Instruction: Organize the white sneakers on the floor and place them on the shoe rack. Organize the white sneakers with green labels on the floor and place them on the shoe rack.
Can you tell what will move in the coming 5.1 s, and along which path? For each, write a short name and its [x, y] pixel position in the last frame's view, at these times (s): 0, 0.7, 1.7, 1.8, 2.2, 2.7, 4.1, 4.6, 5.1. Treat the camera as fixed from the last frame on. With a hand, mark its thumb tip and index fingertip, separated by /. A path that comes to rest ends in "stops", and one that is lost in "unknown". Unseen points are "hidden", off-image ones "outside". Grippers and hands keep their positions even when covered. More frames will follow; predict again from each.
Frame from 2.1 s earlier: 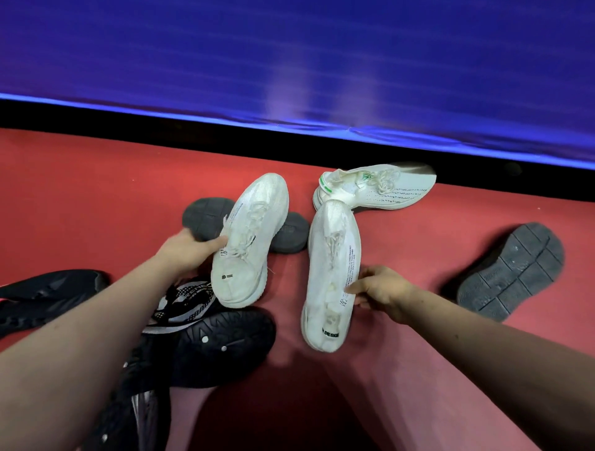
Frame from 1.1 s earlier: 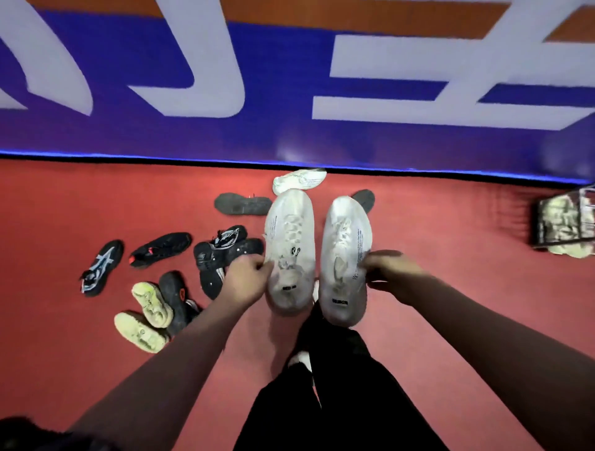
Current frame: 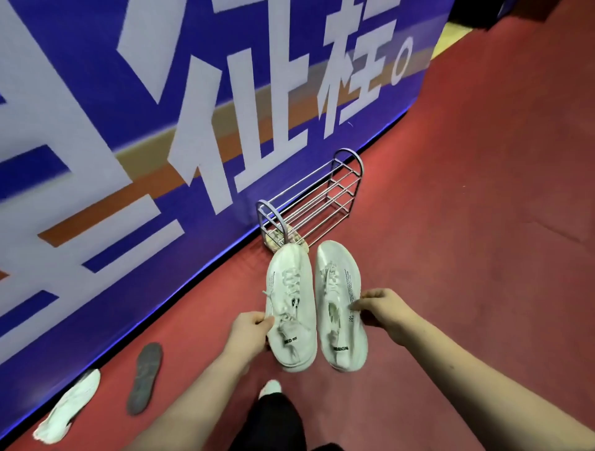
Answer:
white sneaker with black lettering: [291, 307] [321, 216] [330, 231] [328, 232] [304, 224] [304, 224] hidden hidden hidden
white sneaker with black lettering: [340, 305] [345, 209] [343, 232] [340, 233] [314, 217] [315, 217] hidden hidden hidden
left hand: [271, 320]/[265, 332] [312, 236]/[310, 234] [329, 242]/[331, 249] [326, 244]/[330, 247] [307, 238]/[305, 242] [320, 244]/[314, 247] [238, 347]/[250, 348] outside outside
right hand: [350, 310]/[351, 309] [354, 215]/[354, 212] [348, 232]/[347, 233] [344, 232]/[343, 235] [324, 221]/[323, 221] [337, 236]/[330, 232] [247, 273]/[250, 272] [70, 428]/[79, 423] outside

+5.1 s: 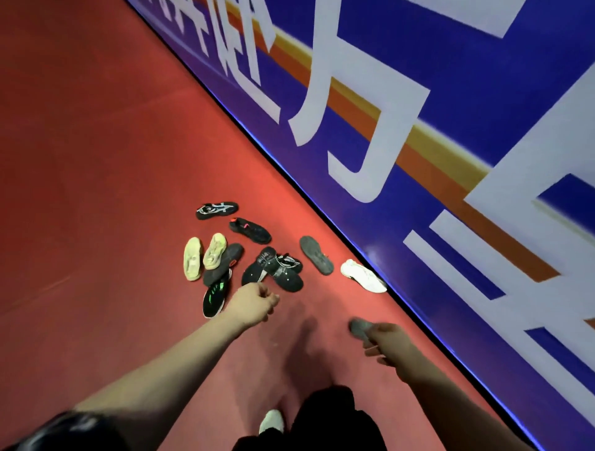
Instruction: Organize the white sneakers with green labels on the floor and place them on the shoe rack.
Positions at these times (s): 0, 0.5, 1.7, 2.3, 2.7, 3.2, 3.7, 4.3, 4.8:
black sneaker with green stripes: [280, 271] [280, 271] [280, 271] [280, 271] [277, 272] [274, 278] [275, 280] [275, 282] [275, 293]
left hand: [277, 296]/[274, 304] [289, 237]/[288, 239] [250, 256]/[250, 261] [253, 259]/[250, 258] [272, 249]/[270, 255] [275, 249]/[274, 254] [277, 252]/[274, 256] [264, 260]/[264, 260] [267, 261]/[260, 252]
right hand: [365, 329]/[362, 335] [356, 268]/[358, 273] [290, 262]/[289, 264] [290, 267]/[289, 264] [300, 273]/[297, 273] [312, 272]/[321, 266] [318, 273]/[312, 278] [311, 269]/[313, 271] [298, 267]/[298, 269]

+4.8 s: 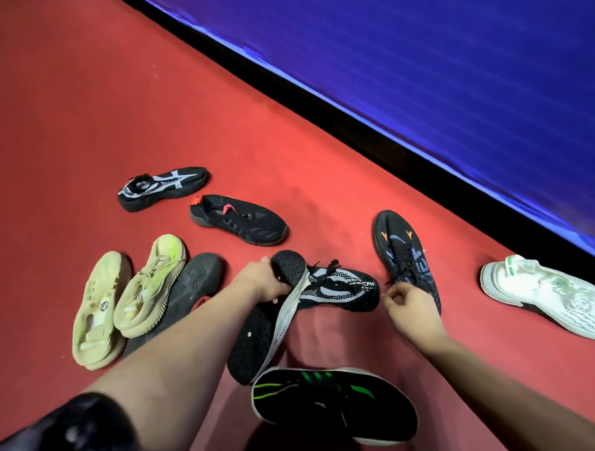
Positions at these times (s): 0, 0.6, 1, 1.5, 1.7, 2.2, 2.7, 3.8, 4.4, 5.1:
white sneaker with green label: [541, 294] [541, 294] [541, 294] [541, 294] [541, 294] [554, 298] [555, 301] [518, 314] [375, 271] [410, 378]
white sneaker with green label: [269, 317] [277, 234] [283, 290] [290, 322] [290, 322] [290, 322] [290, 322] [277, 306] [279, 301] [303, 374]
left hand: [291, 288]/[270, 264] [253, 222]/[244, 189] [240, 312]/[245, 295] [267, 291]/[265, 280] [290, 276]/[287, 273] [408, 290]/[402, 291] [386, 308]/[381, 307] [300, 276]/[293, 268] [265, 308]/[264, 290] [284, 400]/[273, 402]
right hand: [383, 296]/[386, 302] [382, 285]/[381, 292] [391, 291]/[393, 303] [396, 301]/[399, 311] [408, 297]/[411, 306] [510, 302]/[519, 297] [488, 288]/[507, 301] [500, 339]/[504, 338] [388, 301]/[372, 277] outside/[424, 420]

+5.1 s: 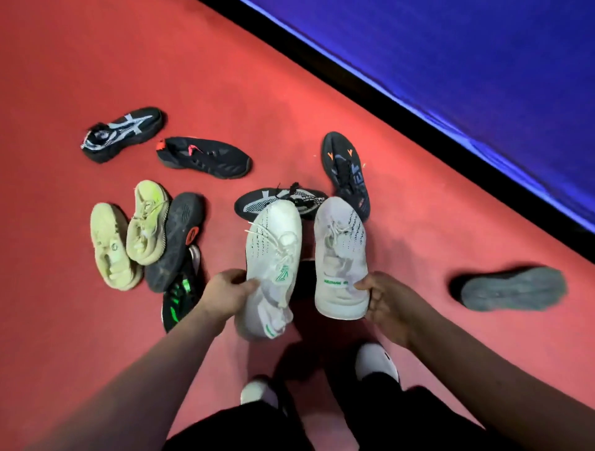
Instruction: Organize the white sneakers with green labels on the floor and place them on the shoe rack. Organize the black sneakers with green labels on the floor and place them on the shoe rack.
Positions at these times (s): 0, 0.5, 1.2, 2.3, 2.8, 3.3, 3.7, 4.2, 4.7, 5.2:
white sneaker with green label: [340, 259] hidden hidden hidden outside outside outside outside outside outside
white sneaker with green label: [271, 268] hidden hidden hidden outside outside outside outside outside outside

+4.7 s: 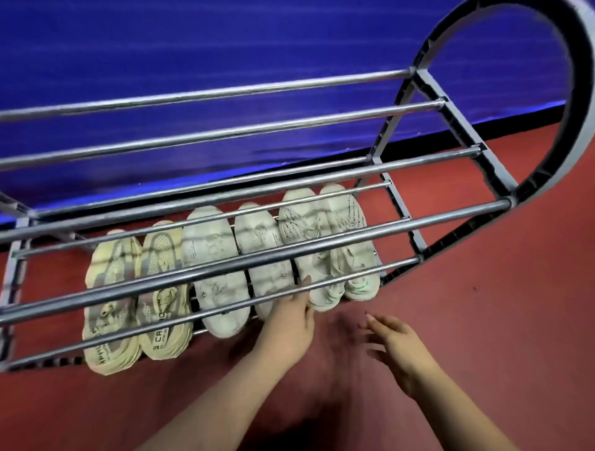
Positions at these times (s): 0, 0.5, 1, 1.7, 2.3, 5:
left hand: [311, 304]/[306, 272] outside unknown
right hand: [365, 317]/[358, 316] outside unknown

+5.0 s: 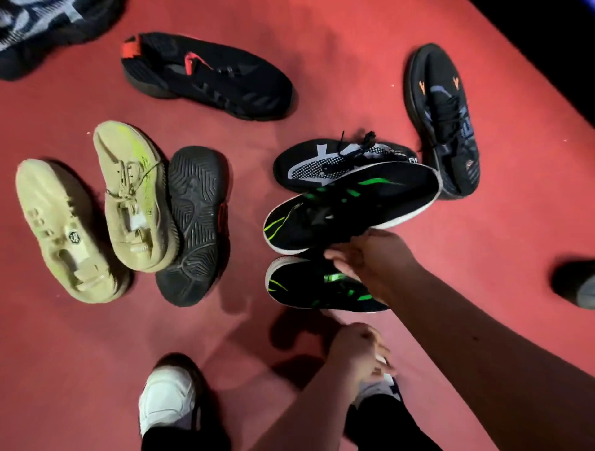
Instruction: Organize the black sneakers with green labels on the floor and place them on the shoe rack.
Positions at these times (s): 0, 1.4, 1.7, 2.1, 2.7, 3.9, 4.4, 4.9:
black sneaker with green stripes: [351, 206] [321, 302] [427, 392] hidden hidden hidden hidden outside
black sneaker with green stripes: [327, 284] [398, 351] outside hidden hidden hidden hidden outside
left hand: [366, 335]/[373, 338] [304, 323]/[283, 321] outside unknown
right hand: [347, 240]/[341, 234] [410, 370]/[416, 383] outside unknown

